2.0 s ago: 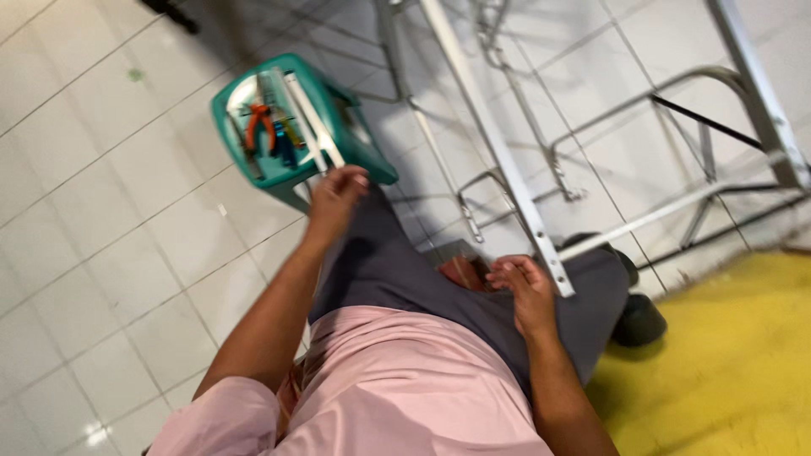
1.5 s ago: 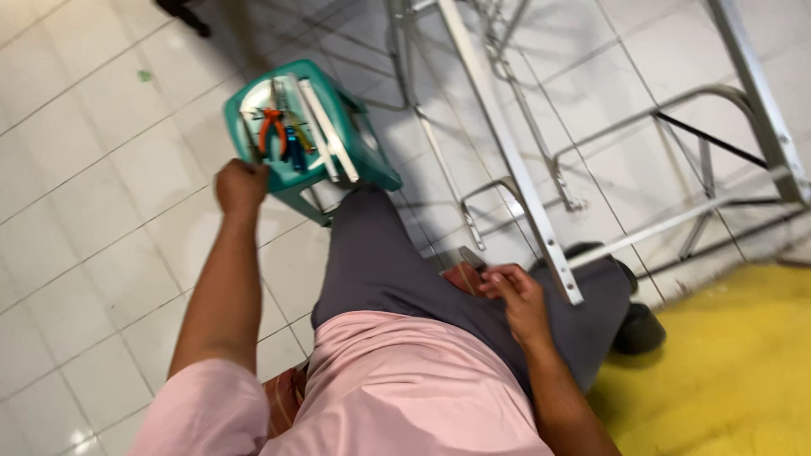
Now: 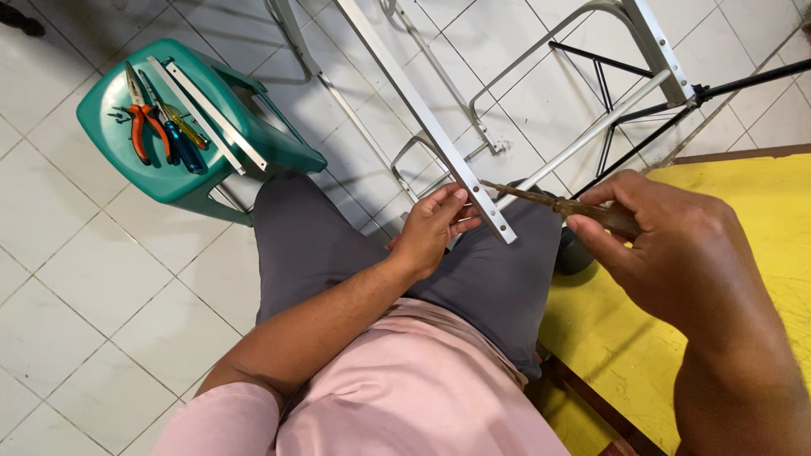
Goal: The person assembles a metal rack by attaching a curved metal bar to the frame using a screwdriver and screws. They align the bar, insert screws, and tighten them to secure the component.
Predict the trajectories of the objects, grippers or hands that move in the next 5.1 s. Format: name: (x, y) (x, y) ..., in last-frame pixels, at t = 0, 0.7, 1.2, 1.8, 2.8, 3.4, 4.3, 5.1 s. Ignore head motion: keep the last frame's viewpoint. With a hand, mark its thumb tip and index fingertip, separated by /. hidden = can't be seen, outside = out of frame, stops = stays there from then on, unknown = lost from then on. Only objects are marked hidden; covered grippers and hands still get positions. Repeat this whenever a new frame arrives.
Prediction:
brown-handled screwdriver: (565, 206) (583, 185) (545, 181) (532, 188) (542, 191) (540, 189) (529, 192) (534, 168)
right hand: (573, 221)/(588, 205) (675, 182)/(597, 181) (630, 157)/(552, 168) (598, 172)/(546, 190) (608, 167)/(562, 178) (593, 169)/(549, 182) (578, 172)/(541, 197) (569, 134)/(529, 152)

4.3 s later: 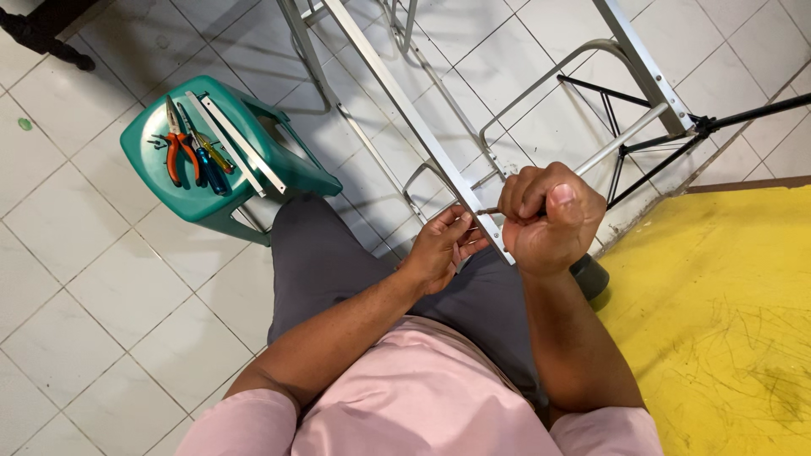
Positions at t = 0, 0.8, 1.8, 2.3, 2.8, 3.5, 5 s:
brown-handled screwdriver: (517, 208) (516, 185) (506, 205) (498, 195) (502, 201) (508, 209) (513, 194)
right hand: (562, 190)/(531, 214) (550, 157)/(517, 172) (535, 178)/(501, 204) (518, 170)/(499, 178) (469, 217)/(473, 235) (526, 212)/(513, 187) (542, 190)/(518, 169)

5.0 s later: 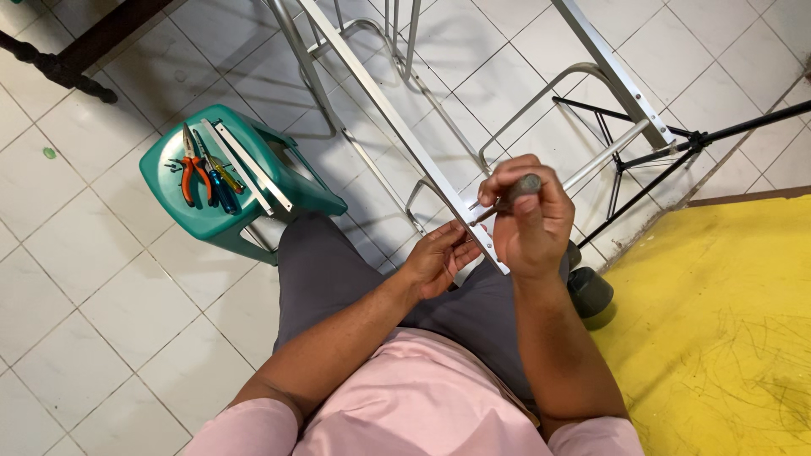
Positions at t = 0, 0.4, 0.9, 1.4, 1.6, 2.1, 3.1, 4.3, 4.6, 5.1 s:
brown-handled screwdriver: (503, 203) (506, 201) (506, 199) (505, 200) (502, 201) (498, 198) (538, 192) (484, 229) (510, 224) (486, 241)
long thin screw: (471, 224) (472, 226) (473, 224) (474, 225) (474, 226) (472, 223) (475, 223) (462, 224) (481, 219) (455, 231)
left hand: (458, 225)/(470, 227) (459, 226)/(472, 227) (460, 225)/(473, 227) (460, 225)/(474, 227) (460, 225)/(474, 227) (459, 224)/(474, 225) (451, 222)/(464, 222) (444, 220)/(458, 221) (436, 219)/(449, 218) (437, 228)/(451, 225)
right hand: (528, 198)/(507, 179) (524, 192)/(506, 173) (533, 192)/(511, 164) (539, 197)/(505, 171) (522, 197)/(505, 182) (518, 193)/(495, 177) (564, 190)/(551, 172) (477, 227)/(477, 215) (494, 221)/(492, 208) (467, 234)/(466, 219)

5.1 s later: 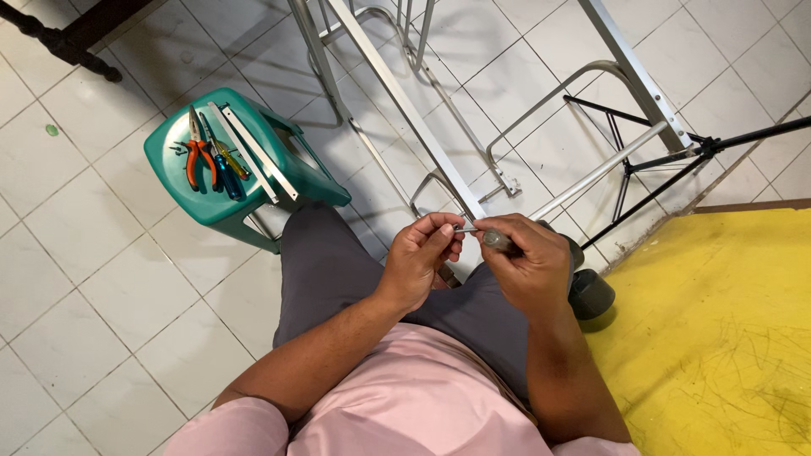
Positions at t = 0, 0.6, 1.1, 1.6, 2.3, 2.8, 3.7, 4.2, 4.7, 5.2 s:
brown-handled screwdriver: (499, 243) (487, 249) (448, 258) (449, 251) (413, 256) (411, 250) (423, 255) (606, 258) (582, 244) (580, 249)
long thin screw: (465, 231) (459, 228) (418, 237) (405, 245) (374, 250) (206, 204) (209, 198) (226, 191) stops
left hand: (448, 228)/(463, 225) (442, 228)/(452, 220) (404, 238)/(412, 227) (389, 247)/(398, 236) (364, 250)/(368, 240) (202, 195)/(201, 194) (204, 192)/(203, 194) (428, 250)/(435, 241) (492, 238)/(505, 253) (495, 240)/(507, 252)
right hand: (481, 235)/(480, 220) (470, 233)/(476, 222) (427, 247)/(433, 238) (425, 239)/(421, 249) (395, 240)/(386, 250) (395, 251)/(389, 252) (405, 260)/(400, 257) (662, 278)/(615, 244) (662, 261)/(583, 252) (644, 268)/(571, 255)

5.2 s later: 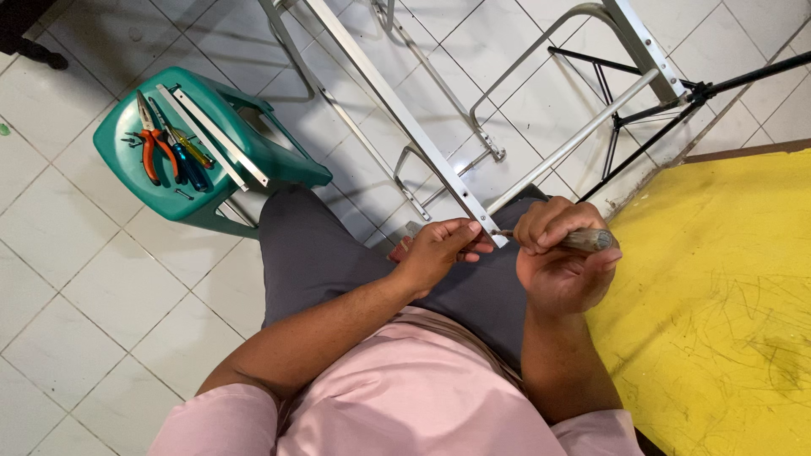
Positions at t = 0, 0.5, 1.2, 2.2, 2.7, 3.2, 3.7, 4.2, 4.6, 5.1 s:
brown-handled screwdriver: (558, 237) (554, 238) (544, 242) (536, 239) (527, 242) (525, 227) (507, 258) (529, 248) (528, 247) (526, 238)
right hand: (625, 255)/(549, 242) (617, 242)/(554, 245) (595, 248)/(548, 258) (564, 232)/(545, 265) (556, 249)/(526, 240) (554, 215)/(528, 220) (507, 266)/(503, 256) (546, 248)/(533, 241) (577, 243)/(517, 235) (588, 221)/(525, 232)

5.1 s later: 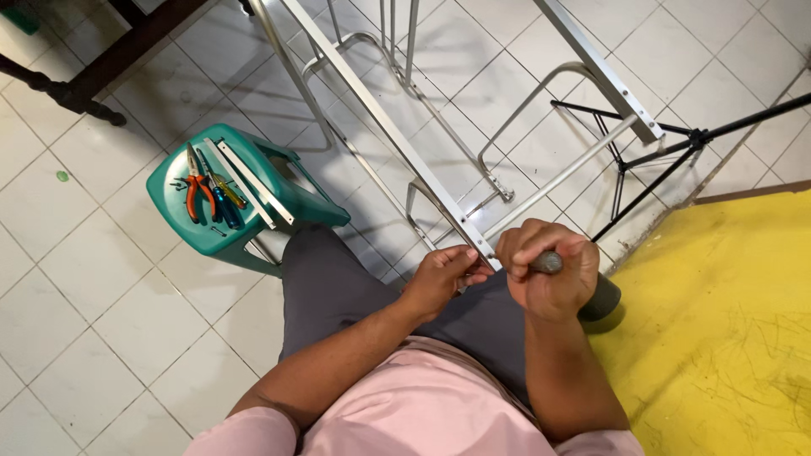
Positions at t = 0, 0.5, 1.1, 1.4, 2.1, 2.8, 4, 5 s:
brown-handled screwdriver: (530, 261) (533, 248) (535, 239) (535, 244) (527, 238) (528, 233) (511, 251) (492, 255)
left hand: (473, 250)/(487, 263) (474, 255)/(485, 260) (473, 256)/(484, 258) (474, 255)/(482, 258) (474, 251)/(485, 257) (471, 251)/(481, 257) (454, 246)/(465, 252) (451, 240)/(458, 245)
right hand: (586, 246)/(529, 256) (584, 226)/(545, 230) (588, 241)/(548, 224) (585, 254)/(547, 227) (571, 239)/(528, 216) (539, 240)/(530, 211) (496, 252)/(496, 241) (486, 257)/(493, 246)

